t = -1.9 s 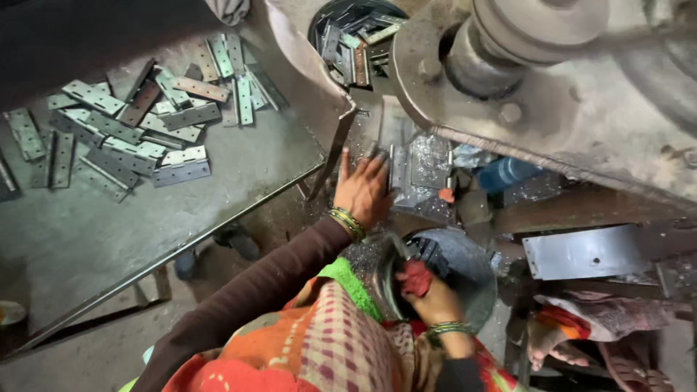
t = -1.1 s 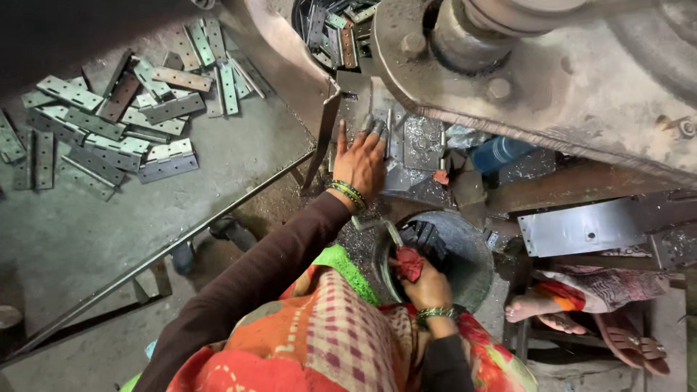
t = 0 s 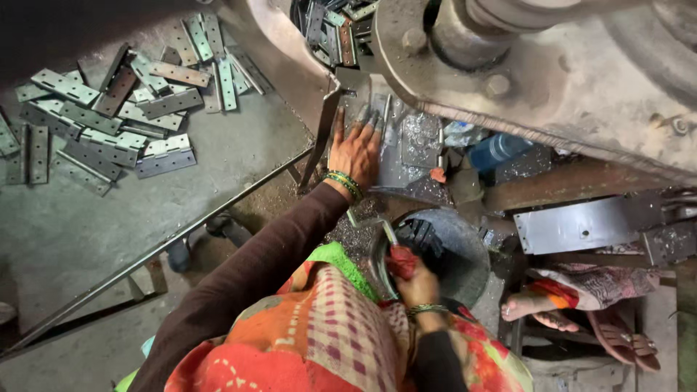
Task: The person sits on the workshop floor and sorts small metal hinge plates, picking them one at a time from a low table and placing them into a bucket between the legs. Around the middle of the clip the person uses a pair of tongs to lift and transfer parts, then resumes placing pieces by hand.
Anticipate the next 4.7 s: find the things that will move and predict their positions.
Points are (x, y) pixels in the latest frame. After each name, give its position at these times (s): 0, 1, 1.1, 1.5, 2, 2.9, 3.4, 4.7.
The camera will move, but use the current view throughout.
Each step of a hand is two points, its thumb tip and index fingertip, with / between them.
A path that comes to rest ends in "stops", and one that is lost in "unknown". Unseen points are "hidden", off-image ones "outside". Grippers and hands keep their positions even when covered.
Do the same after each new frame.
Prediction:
steel hinge: hidden hidden hidden hidden (396, 169) (378, 143) (384, 131) (383, 119)
left hand: (369, 149)/(374, 136) (372, 130)/(378, 113) (372, 133)/(377, 115) (386, 175)/(386, 147) (390, 174)/(393, 160) (374, 173)/(373, 145) (374, 158)/(376, 137) (360, 158)/(374, 129)

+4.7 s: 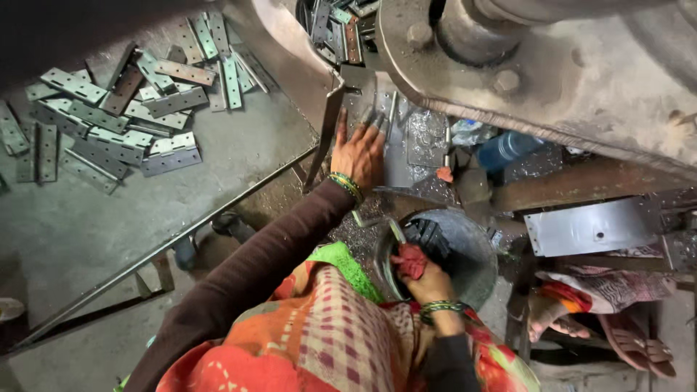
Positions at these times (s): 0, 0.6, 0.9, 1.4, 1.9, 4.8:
crank handle wrapped in red cloth: (409, 258) (412, 256) (408, 255) (414, 251) (415, 259) (435, 278)
steel hinge: (390, 118) (389, 104) hidden hidden hidden hidden
pale green hinge: (10, 128) (10, 128) (10, 128) (10, 128) (30, 122) hidden
dark gray hinge: outside outside outside outside (18, 150) hidden
left hand: (367, 157)/(380, 128) (374, 151)/(381, 130) (382, 130)/(385, 114) (107, 151)/(102, 140) (92, 151)/(58, 129) unknown
right hand: (403, 272)/(410, 254) (405, 274)/(417, 258) (400, 268)/(412, 246) (392, 241)/(401, 220) (404, 269)/(409, 244) (553, 348)/(549, 339)

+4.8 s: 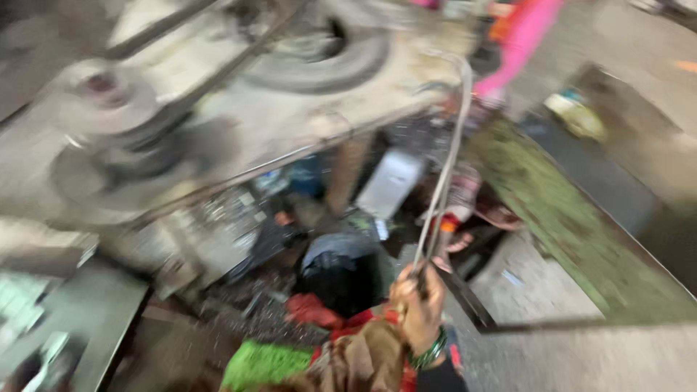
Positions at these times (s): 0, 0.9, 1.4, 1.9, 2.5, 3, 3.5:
long thin metal tongs: (449, 174) (17, 175) hidden hidden hidden hidden hidden
right hand: (407, 282)/(405, 277) (35, 218)/(48, 188) (56, 157)/(77, 142) (6, 142)/(4, 148) (34, 151)/(14, 158) outside (3, 151)/outside

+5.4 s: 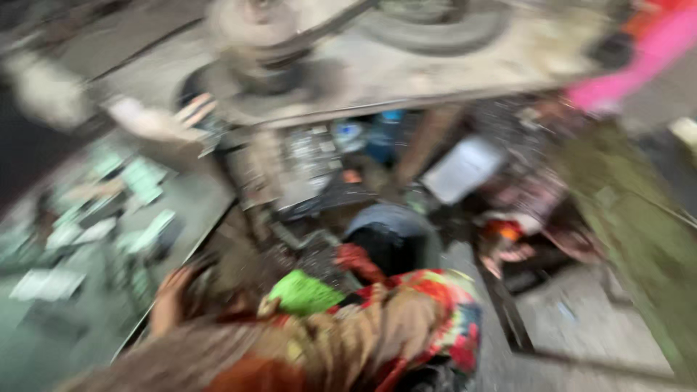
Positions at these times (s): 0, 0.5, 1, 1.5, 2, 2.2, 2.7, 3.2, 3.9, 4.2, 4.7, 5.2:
dark gray hinge: (103, 265) (103, 265) (99, 261) (103, 272) (279, 176) (281, 178) (278, 174) (278, 173) (278, 159) (275, 157) (279, 156) hidden
left hand: (229, 291)/(226, 270) (231, 310)/(227, 291) (128, 281)/(91, 269) (118, 289)/(94, 282) (296, 206)/(292, 185) (289, 203)/(279, 183) (291, 203)/(279, 180) (289, 200)/(279, 179) (282, 186)/(279, 165) (281, 183)/(279, 166) (283, 176)/(281, 159) (285, 218)/(290, 203)

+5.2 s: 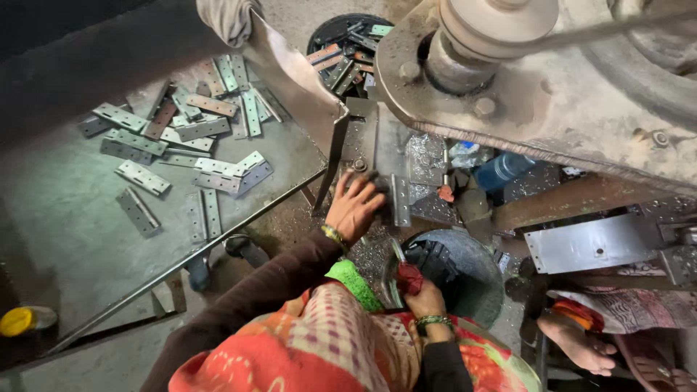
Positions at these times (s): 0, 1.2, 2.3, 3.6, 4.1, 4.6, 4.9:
gray steel hinge: (399, 200) (388, 168) (393, 155) (391, 123) hidden hidden hidden
silver perforated hinge: (218, 175) (218, 175) (218, 175) (218, 175) (218, 175) (221, 175) (271, 183)
left hand: (370, 210)/(382, 197) (388, 196)/(383, 168) (381, 187)/(386, 166) (385, 173)/(388, 146) (264, 190)/(264, 173) (212, 168)/(224, 161) (267, 194)/(285, 180)

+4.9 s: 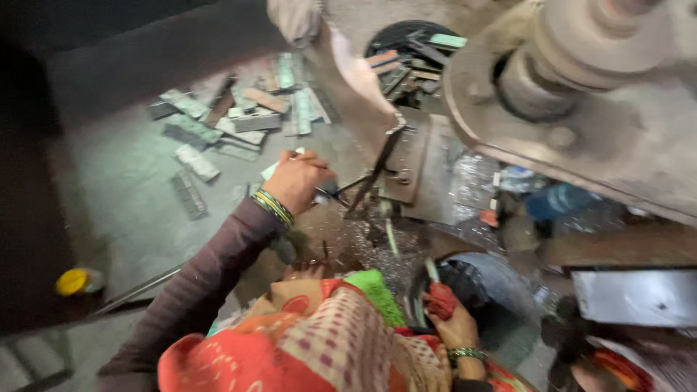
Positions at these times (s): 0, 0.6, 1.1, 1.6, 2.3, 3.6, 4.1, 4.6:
crank handle wrapped in red cloth: (440, 298) (446, 300) (445, 301) (443, 301) (456, 299) (444, 303) (441, 303) (452, 299)
silver perforated hinge: (316, 183) (435, 198) (437, 181) (438, 182) (443, 167) (445, 149) (446, 150) hidden
left hand: (309, 193)/(329, 182) (431, 226)/(436, 189) (436, 208)/(435, 185) (430, 211)/(432, 190) (427, 198)/(434, 180) (433, 170)/(438, 156) (434, 172)/(439, 160) (426, 221)/(435, 192)
right hand: (431, 315)/(442, 297) (433, 312)/(441, 295) (438, 314)/(446, 294) (434, 314)/(444, 293) (445, 317)/(443, 298) (437, 310)/(444, 294) stops

